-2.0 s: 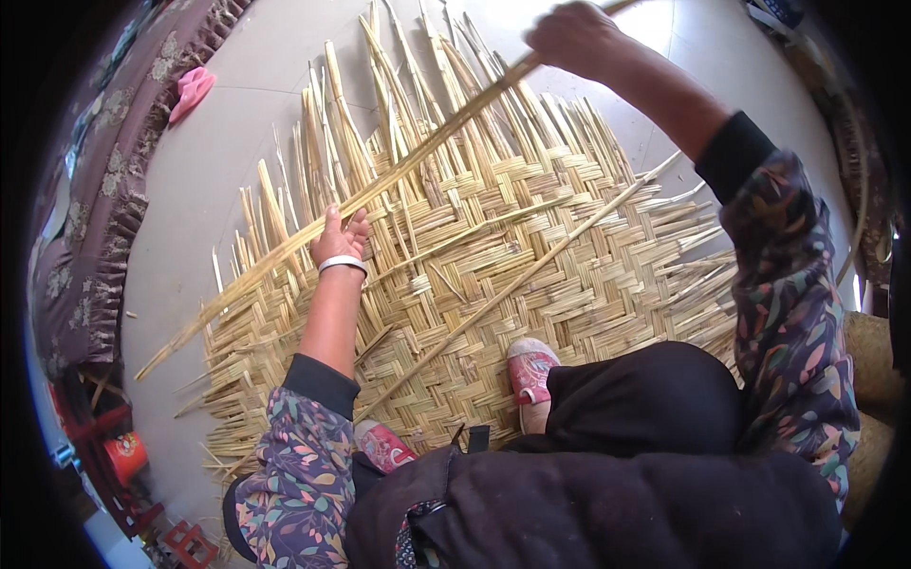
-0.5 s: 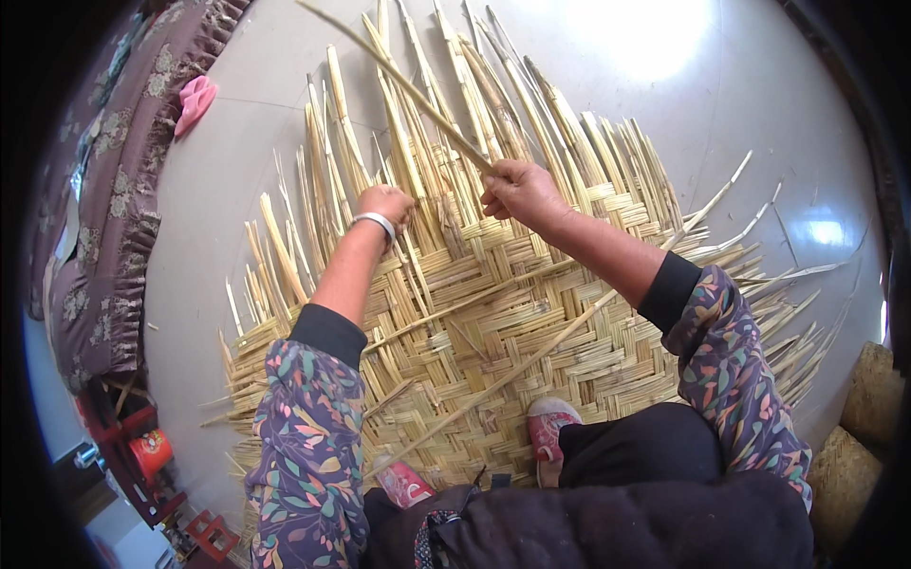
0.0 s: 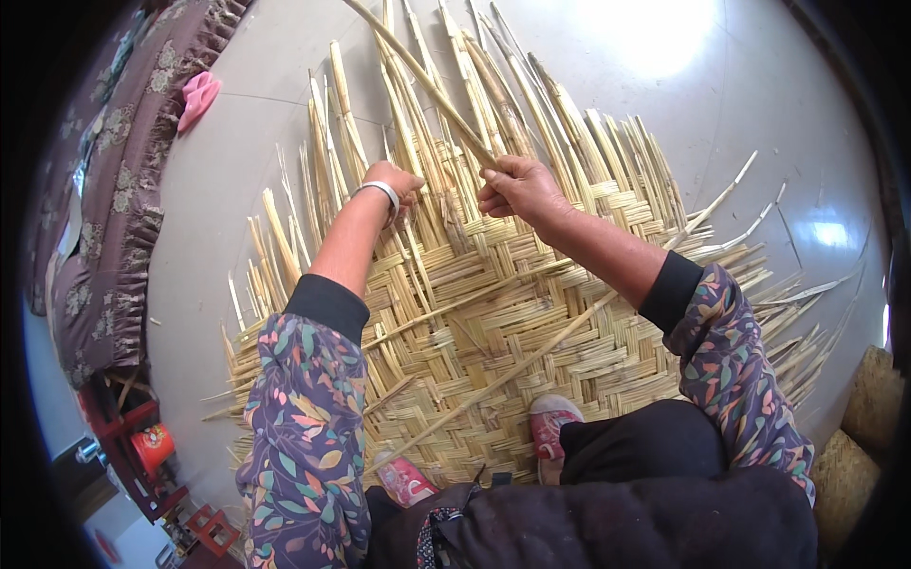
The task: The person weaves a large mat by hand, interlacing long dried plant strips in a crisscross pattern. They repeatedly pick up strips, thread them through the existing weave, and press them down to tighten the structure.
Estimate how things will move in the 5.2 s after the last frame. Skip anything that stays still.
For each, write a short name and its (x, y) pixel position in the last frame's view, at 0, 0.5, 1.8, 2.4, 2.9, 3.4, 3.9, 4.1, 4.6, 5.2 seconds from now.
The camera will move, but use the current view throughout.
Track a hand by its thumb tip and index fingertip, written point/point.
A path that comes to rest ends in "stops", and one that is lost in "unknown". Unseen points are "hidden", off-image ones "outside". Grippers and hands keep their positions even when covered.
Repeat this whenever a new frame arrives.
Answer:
long flattened reed strip: (470, 139) (479, 133) (462, 137) (459, 192) (471, 211) (425, 230) (450, 223) (466, 217) (472, 218) (476, 219)
left hand: (420, 183)/(411, 184) (423, 176)/(411, 170) (391, 150)/(425, 149) (344, 223)/(340, 221) (349, 254)/(355, 258) (338, 262)/(347, 266) (319, 268)/(342, 263) (308, 257)/(331, 253) (361, 243)/(360, 228) (368, 243)/(358, 232)
right hand: (490, 171)/(483, 178) (492, 165)/(483, 171) (477, 175)/(471, 178) (452, 199)/(465, 203) (467, 207)/(480, 201) (470, 205)/(483, 198) (395, 251)/(401, 237) (384, 257)/(402, 243) (384, 230)/(395, 225) (396, 223)/(402, 215)

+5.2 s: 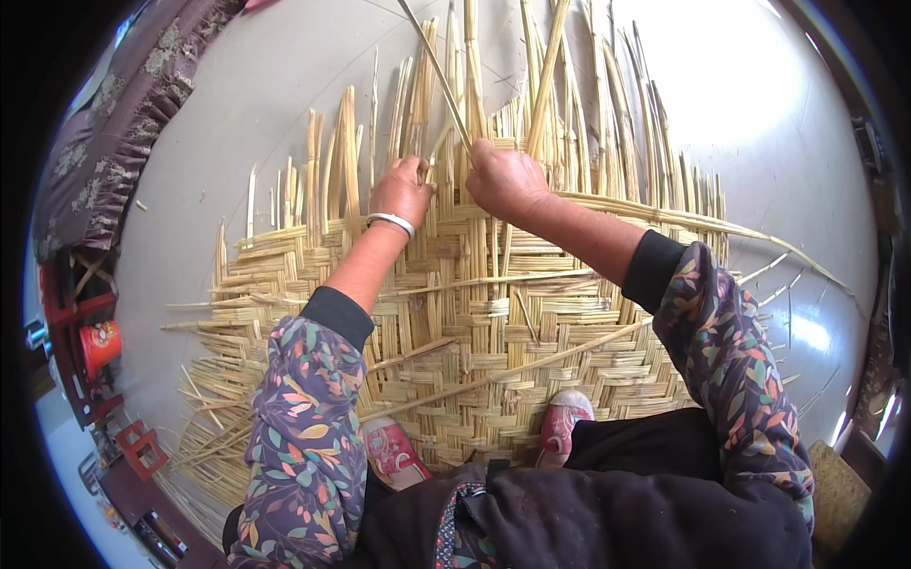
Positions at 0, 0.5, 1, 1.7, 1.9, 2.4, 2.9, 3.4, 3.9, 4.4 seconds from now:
left hand: (431, 185)/(423, 169) (458, 163)/(448, 154) (457, 160)/(448, 159) (354, 152)/(357, 145) (382, 154)/(378, 151) (410, 143)/(399, 145) (393, 139)/(390, 135) (388, 134)/(385, 131) (361, 131)/(381, 134) (326, 134)/(336, 131)
right hand: (482, 174)/(487, 168) (478, 174)/(487, 162) (480, 174)/(488, 165) (473, 192)/(465, 178) (481, 192)/(471, 179) (482, 189)/(477, 181) (482, 191)/(482, 183) (477, 186)/(481, 178) (474, 188)/(479, 179) (471, 198)/(460, 192)

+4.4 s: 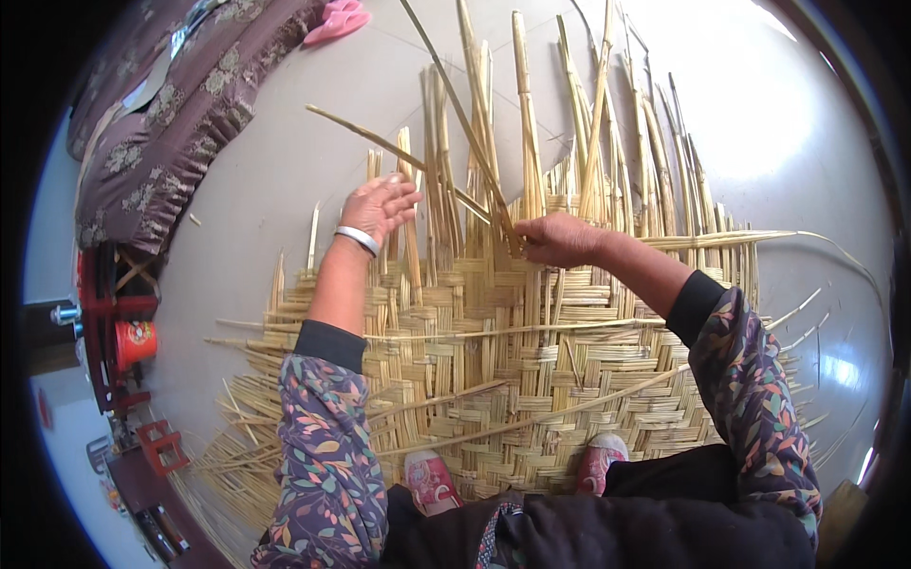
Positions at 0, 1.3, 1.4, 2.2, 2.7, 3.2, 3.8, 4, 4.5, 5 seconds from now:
long flattened reed strip: (612, 242) (616, 245) (611, 245) (587, 245) (570, 245) (571, 242) (586, 242) (600, 252) (625, 252) (665, 257)
left hand: (392, 180)/(401, 178) (393, 211)/(393, 213) (389, 206)/(390, 211) (350, 202)/(379, 203) (360, 209)/(363, 201) (369, 255)/(365, 245) (429, 271)/(412, 243) (430, 274)/(415, 246) (425, 278)/(404, 241) (525, 266)/(521, 240)
right hand: (526, 251)/(515, 244) (535, 246)/(532, 239) (534, 245)/(533, 240) (536, 261)/(519, 260) (529, 257)/(519, 252) (543, 245)/(531, 236) (547, 254)/(533, 247) (550, 263)/(533, 250) (607, 308)/(600, 277) (720, 256)/(711, 254)

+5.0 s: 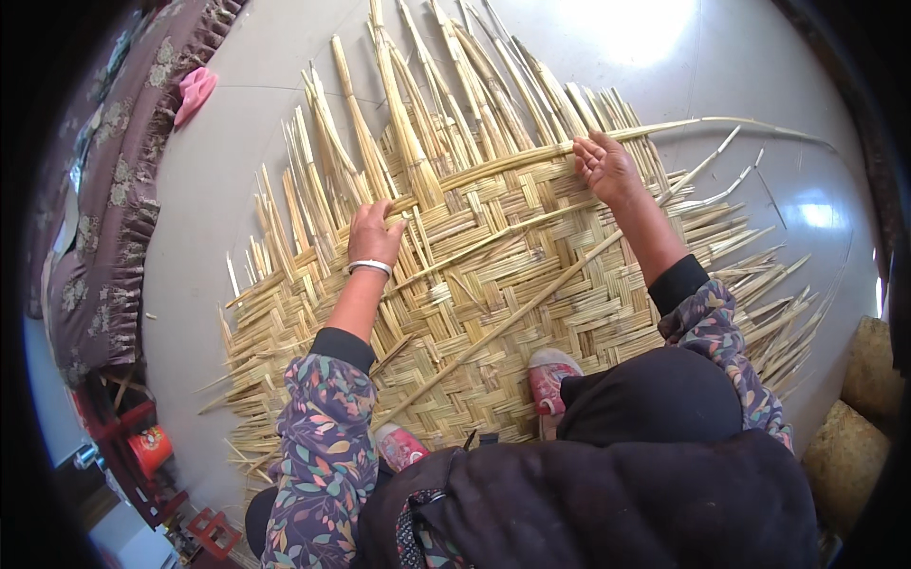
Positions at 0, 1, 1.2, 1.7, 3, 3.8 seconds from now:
long flattened reed strip: (527, 158) (571, 140) (583, 136) (613, 126) (674, 119) (685, 127)
left hand: (402, 225)/(389, 205) (405, 228)/(378, 205) (405, 229)/(378, 206) (396, 207)/(373, 198) (647, 120)/(636, 135) (660, 123)/(649, 131)
right hand: (594, 132)/(587, 135) (600, 121)/(603, 126) (620, 115)/(623, 120) (643, 111)/(639, 118) (700, 117)/(678, 109) (708, 139)/(693, 123)

